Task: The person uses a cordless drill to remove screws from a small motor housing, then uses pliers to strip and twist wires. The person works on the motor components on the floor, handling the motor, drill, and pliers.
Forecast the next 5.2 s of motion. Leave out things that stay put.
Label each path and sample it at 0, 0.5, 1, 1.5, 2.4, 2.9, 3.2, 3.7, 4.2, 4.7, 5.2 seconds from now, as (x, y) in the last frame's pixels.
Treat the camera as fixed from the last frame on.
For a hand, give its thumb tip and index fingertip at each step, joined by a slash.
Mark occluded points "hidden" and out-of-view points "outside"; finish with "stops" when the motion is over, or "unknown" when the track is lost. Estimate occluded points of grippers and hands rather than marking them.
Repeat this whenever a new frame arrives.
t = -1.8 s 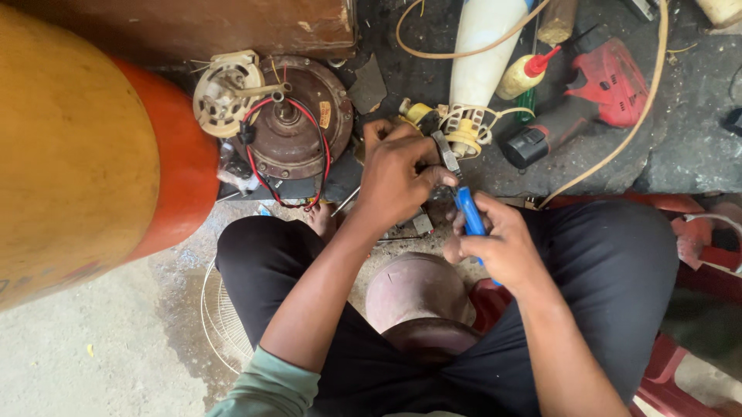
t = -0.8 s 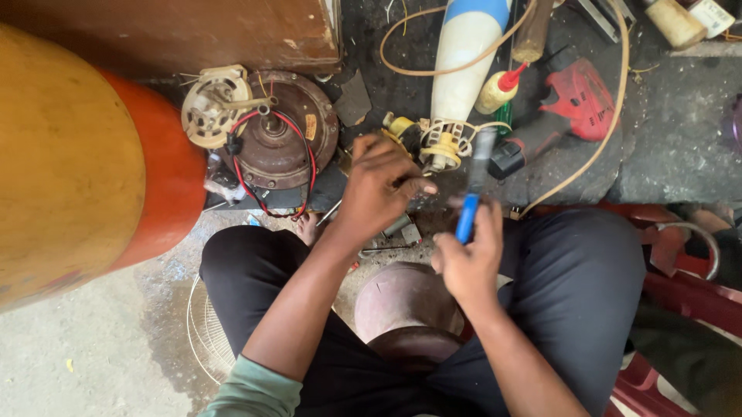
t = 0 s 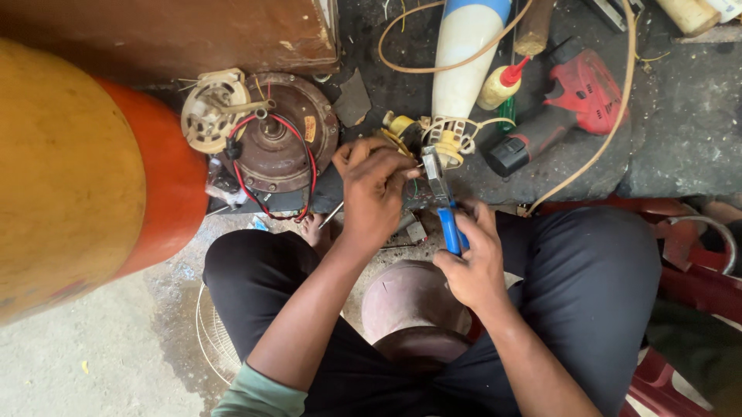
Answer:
blue-handled pliers: (444, 206) (437, 205) (438, 201) (436, 199) (439, 200) (466, 194) (462, 203) (552, 183) (598, 87) (591, 97) (579, 116)
left hand: (408, 172)/(412, 169) (406, 177)/(408, 171) (407, 175)/(409, 167) (394, 179)/(401, 167) (427, 193)/(407, 181) (427, 183)/(410, 180) (415, 183)/(415, 171) (406, 172)/(400, 168) (386, 169)/(388, 162) (371, 170)/(373, 167) (399, 223)/(391, 217)
right hand: (442, 253)/(441, 211) (440, 248)/(441, 213) (445, 241)/(444, 220) (444, 231)/(449, 207) (441, 251)/(438, 227) (444, 236)/(457, 214) (449, 249)/(446, 212) (519, 227)/(529, 204) (567, 129)/(588, 119) (554, 149)/(574, 127) (499, 190)/(533, 166)

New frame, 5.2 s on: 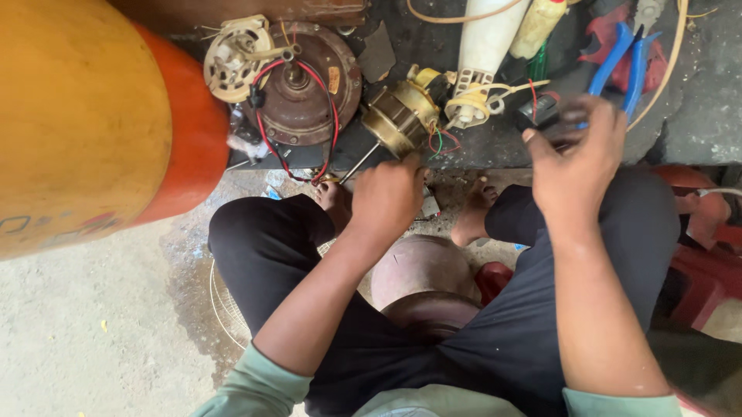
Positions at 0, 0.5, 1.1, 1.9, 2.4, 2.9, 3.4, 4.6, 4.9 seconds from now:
short cream wire of the fan stand: (521, 88) (527, 103) (499, 146) (496, 133) stops
left hand: (424, 175)/(415, 170) (421, 164)/(417, 155) (456, 242)/(465, 202) (401, 170)/(402, 168) (417, 162)/(418, 160) (423, 168)/(425, 170) (424, 168)/(426, 171) (443, 160)/(442, 154) (441, 162)/(446, 147)
right hand: (530, 139)/(569, 111) (580, 106)/(579, 95) (473, 228)/(476, 215) (422, 157)/(429, 138) (428, 170)/(437, 160) (431, 173)/(434, 161) (428, 172)/(433, 166) (462, 150)/(457, 149) (454, 146)/(446, 152)

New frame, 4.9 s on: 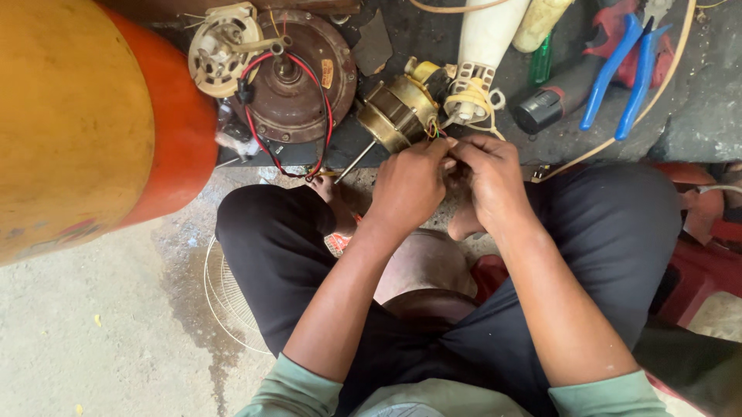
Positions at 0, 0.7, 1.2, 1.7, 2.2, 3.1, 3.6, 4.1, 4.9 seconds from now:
left hand: (443, 161)/(447, 145) (420, 160)/(420, 155) (425, 175)/(420, 166) (432, 180)/(461, 149) (456, 154)/(457, 133) (449, 150)/(458, 134) (449, 150)/(459, 137) (443, 153)/(453, 140) (437, 156)/(452, 142)
right hand: (456, 144)/(447, 150) (447, 169)/(438, 165) (458, 150)/(451, 149) (472, 170)/(468, 156) (479, 143)/(483, 139) (474, 152)/(472, 129) (474, 147)/(465, 155) (468, 161)/(468, 142) (470, 162)/(468, 145)

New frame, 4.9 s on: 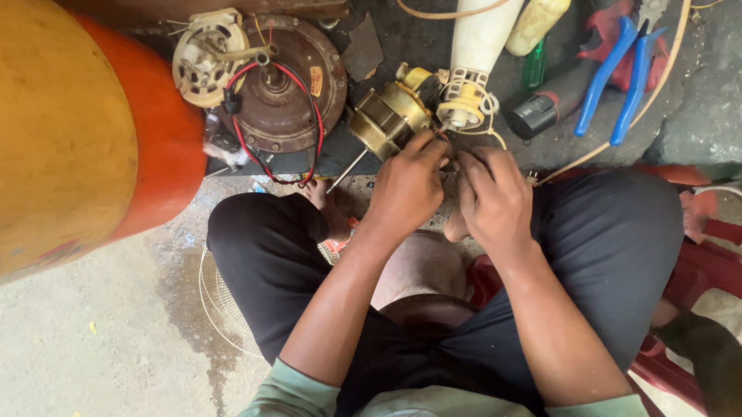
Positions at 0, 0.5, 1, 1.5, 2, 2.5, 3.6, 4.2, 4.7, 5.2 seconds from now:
left hand: (432, 166)/(447, 151) (442, 163)/(452, 135) (401, 198)/(409, 182) (381, 203)/(365, 159) (428, 218)/(426, 206) (411, 182)/(414, 170) (425, 175)/(428, 161) (424, 176)/(428, 164) stops
right hand: (466, 172)/(463, 155) (487, 152)/(475, 170) (415, 205)/(417, 187) (441, 192)/(436, 182) (431, 199)/(435, 193) (426, 164)/(429, 156) (440, 181)/(446, 174) (459, 173)/(462, 175) (442, 170)/(438, 165) (448, 185)/(439, 166)

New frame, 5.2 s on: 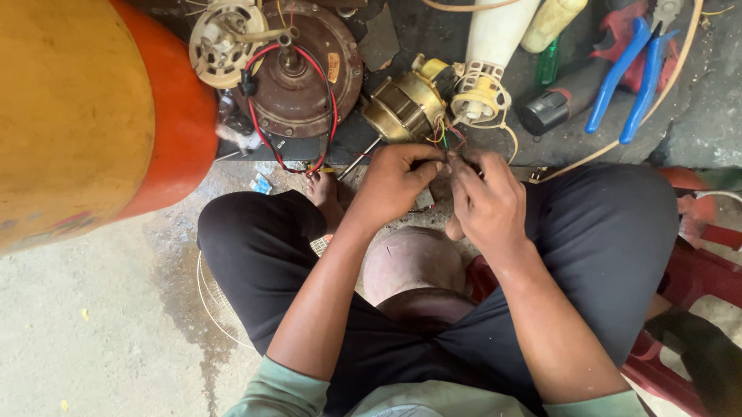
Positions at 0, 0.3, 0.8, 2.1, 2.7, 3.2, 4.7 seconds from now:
left hand: (438, 167)/(443, 157) (438, 167)/(443, 157) (422, 175)/(425, 157) (394, 169)/(394, 122) (439, 165)/(439, 160) (445, 166)/(449, 154) (438, 160)/(441, 164)
right hand: (460, 174)/(453, 155) (457, 163)/(461, 170) (455, 156)/(451, 167) (427, 156)/(427, 130) (469, 172)/(467, 159) (469, 171)/(470, 159) (453, 176)/(454, 165)

